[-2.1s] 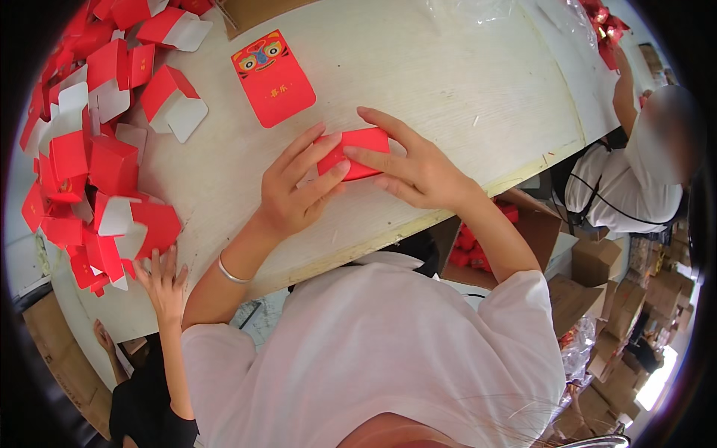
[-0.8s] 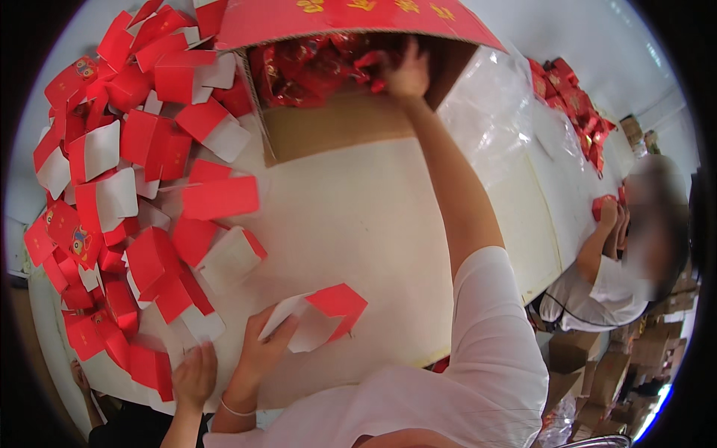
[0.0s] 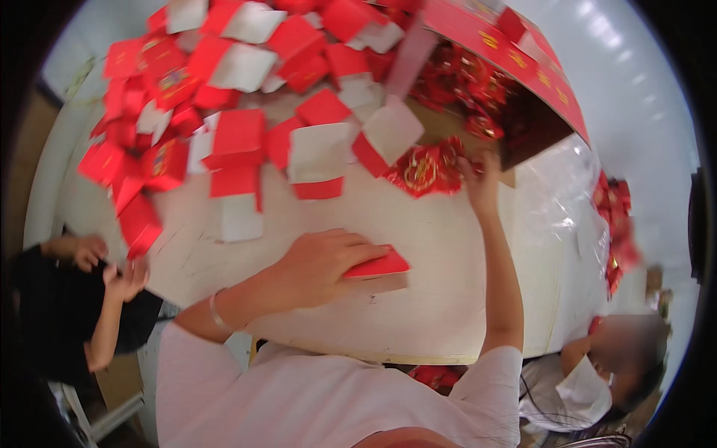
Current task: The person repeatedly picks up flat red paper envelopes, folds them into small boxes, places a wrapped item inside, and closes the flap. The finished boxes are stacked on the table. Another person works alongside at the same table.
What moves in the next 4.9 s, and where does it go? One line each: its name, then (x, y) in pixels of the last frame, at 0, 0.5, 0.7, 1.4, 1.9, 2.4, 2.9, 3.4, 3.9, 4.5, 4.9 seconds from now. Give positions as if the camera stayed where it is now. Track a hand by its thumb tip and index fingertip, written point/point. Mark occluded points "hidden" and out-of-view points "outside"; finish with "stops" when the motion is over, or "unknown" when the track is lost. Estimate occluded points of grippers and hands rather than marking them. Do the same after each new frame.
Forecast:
red paper gift box with tiger print: (378, 269) (378, 276) (388, 278) (419, 270) (414, 268) (417, 272) (414, 273) (415, 283) stops
red and gold wrapped packet: (449, 164) (423, 184) (416, 195) (441, 272) (408, 272) (405, 274) (407, 276) hidden hidden hidden hidden
red and gold wrapped packet: (417, 171) (356, 220) stops
left hand: (364, 275)/(382, 248) (374, 317)/(373, 227) (390, 304)/(392, 240) (408, 291)/(420, 238) (409, 293)/(417, 241) (407, 291)/(417, 244) (402, 265)/(410, 242) (384, 289)/(402, 287) (406, 290)/(419, 273) (393, 286)/(406, 281) (407, 283)/(421, 263)
right hand: (464, 162)/(473, 156) (434, 173)/(441, 156) (427, 186)/(436, 171) (458, 286)/(454, 264) (423, 283)/(418, 265) (396, 317)/(410, 294) (442, 275)/(434, 254) (424, 287)/(426, 272) (421, 299)/(422, 266) (424, 301)/(418, 276) (424, 293)/(422, 269)

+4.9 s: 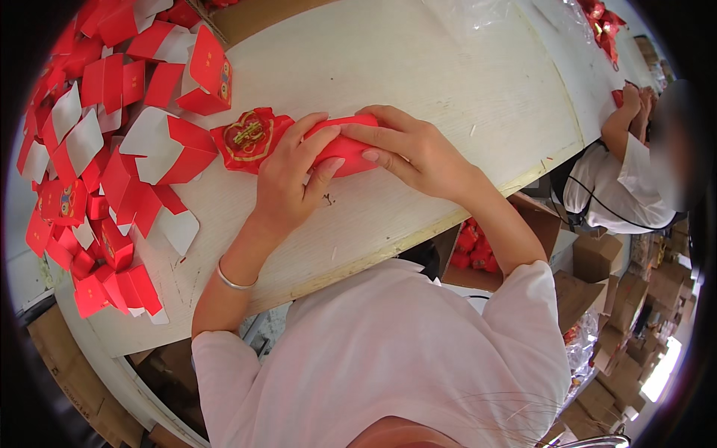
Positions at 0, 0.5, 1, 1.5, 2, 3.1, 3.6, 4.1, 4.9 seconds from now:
red paper gift box: (169, 148) (169, 148) (169, 148) (169, 148) (169, 148) (176, 155) (334, 133) (353, 116) (347, 112)
red and gold wrapped packet: (250, 139) (250, 139) (250, 139) (250, 139) (250, 139) (266, 159) (373, 118) (354, 117) (332, 132)
left hand: (341, 158)/(335, 126) (353, 174)/(324, 121) (353, 173)/(317, 112) (354, 178)/(324, 118) (348, 156)/(346, 116) (202, 171)/(130, 139) (350, 160)/(323, 104) (359, 151)/(336, 102) (366, 147)/(323, 79)
right hand: (369, 155)/(346, 130) (376, 159)/(351, 134) (360, 167)/(331, 144) (359, 174)/(336, 151) (365, 172)/(352, 149) (256, 146)/(250, 120) (372, 139)/(388, 70) (392, 127)/(363, 98) (374, 146)/(366, 124)

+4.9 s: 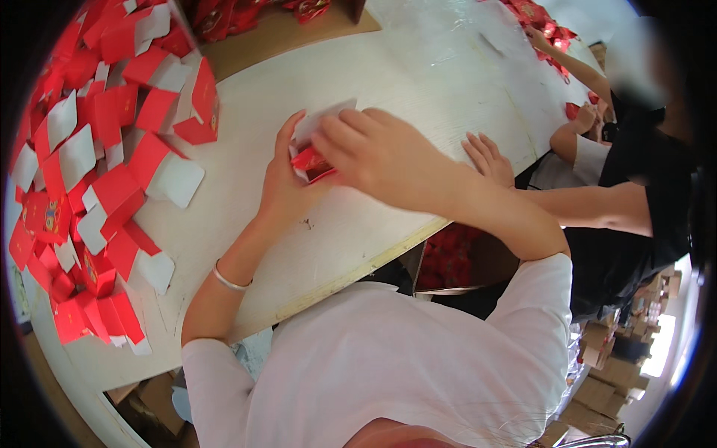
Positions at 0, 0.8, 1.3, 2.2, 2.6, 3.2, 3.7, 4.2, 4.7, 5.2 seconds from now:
red paper gift box: (320, 146) (320, 158) (327, 154) (314, 169) (315, 174) (316, 170) (485, 246) hidden hidden hidden
red paper gift box: (197, 104) (197, 104) (197, 104) (197, 104) (197, 104) (197, 104) (198, 112) (257, 98) (281, 141) (295, 155)
red and gold wrapped packet: (313, 160) (319, 166) (332, 164) hidden hidden hidden hidden hidden hidden hidden
red and gold wrapped packet: hidden hidden hidden hidden hidden hidden hidden hidden (325, 65) (331, 128)
left hand: (338, 176)/(301, 116) (334, 181)/(309, 129) (341, 185)/(308, 131) (314, 180)/(308, 158) (313, 177)/(319, 154) (322, 206)/(324, 171) (207, 133)/(182, 100) (229, 94)/(205, 69) (266, 147)/(264, 107) (327, 174)/(293, 124)
right hand: (346, 173)/(339, 153) (319, 218)/(339, 190) (362, 132)/(349, 119) (337, 155)/(324, 153) (335, 175)/(318, 149) (337, 182)/(323, 160) (500, 211)/(498, 183) (304, 19)/(303, 1) (330, 62)/(340, 50) (344, 128)/(333, 98)

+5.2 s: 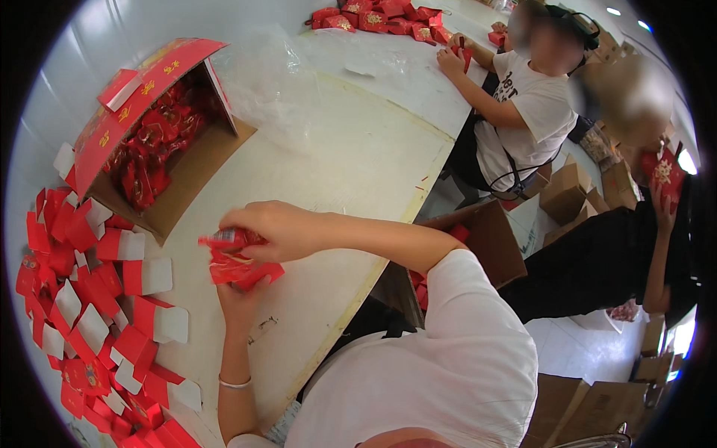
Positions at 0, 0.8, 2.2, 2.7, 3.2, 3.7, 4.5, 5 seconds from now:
red paper gift box: (241, 272) (259, 264) (255, 265) (252, 274) (256, 284) (256, 278) (273, 271) hidden
red and gold wrapped packet: (235, 251) (255, 275) (258, 269) (258, 280) hidden hidden hidden hidden
left hand: (268, 276)/(227, 250) (282, 273)/(241, 258) (241, 297)/(218, 266) (240, 275)/(232, 263) (234, 296)/(239, 283) (257, 289)/(244, 268) (272, 293)/(273, 287) (207, 289)/(205, 289)
right hand: (244, 246)/(225, 229) (275, 259)/(264, 259) (263, 239)/(249, 237) (259, 263)/(241, 256) (272, 271)/(257, 277) (271, 276)/(252, 259) (289, 287)/(268, 260) (372, 199)/(366, 201)

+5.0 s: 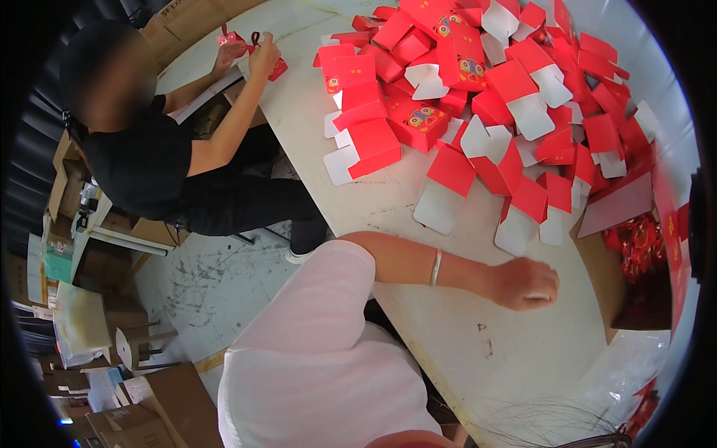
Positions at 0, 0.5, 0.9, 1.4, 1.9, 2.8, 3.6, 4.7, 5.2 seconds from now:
red paper gift box: (492, 156) (492, 156) (492, 156) (479, 139) (492, 150) hidden (514, 298) (526, 332) (528, 337)
red and gold wrapped packet: hidden hidden hidden hidden hidden hidden hidden (558, 328) (597, 375)
left hand: (543, 305)/(545, 304) (542, 250)/(548, 245) (566, 267)/(572, 257) (512, 190)/(525, 157) (528, 201)/(540, 168) (573, 256)/(594, 207) (524, 305)/(537, 304) (507, 343)/(545, 295) (510, 352)/(548, 306)
right hand: (522, 438)/(522, 430) (548, 394)/(544, 391) (602, 247)/(618, 233) unknown

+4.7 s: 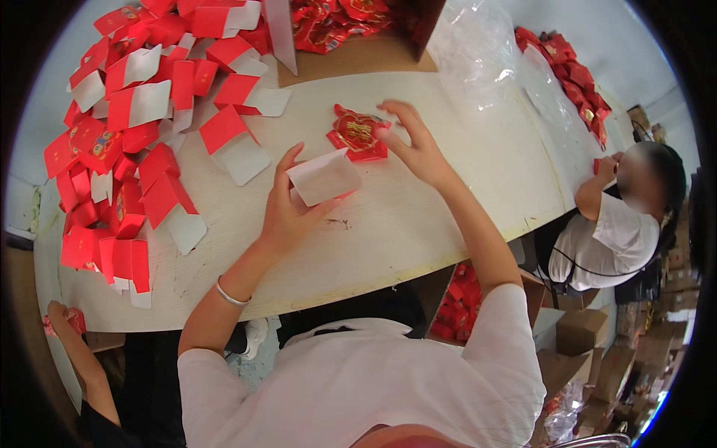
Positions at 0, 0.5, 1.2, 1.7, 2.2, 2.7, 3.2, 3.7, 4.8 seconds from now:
red paper gift box: (325, 181) (335, 178) (331, 197) (341, 188) (346, 190) (349, 194) (350, 196) (351, 193) (345, 164)
red and gold wrapped packet: (358, 133) (439, 96) (324, 173) (349, 175) (350, 179) (343, 186) (352, 188) (353, 184) hidden
left hand: (338, 204)/(304, 144) (355, 201)/(322, 141) (356, 207)/(342, 167) (359, 206)/(338, 148) (360, 208)/(339, 145) (369, 209)/(356, 166) (369, 213)/(355, 171) (367, 215)/(354, 170) (376, 178)/(352, 143)
right hand: (371, 150)/(372, 112) (455, 102)/(427, 75) (366, 184)/(327, 171) (383, 187)/(361, 160) (381, 180)/(363, 162) (373, 181)/(353, 173) (380, 185)/(362, 175) (388, 182)/(357, 172) (376, 150)/(359, 142)

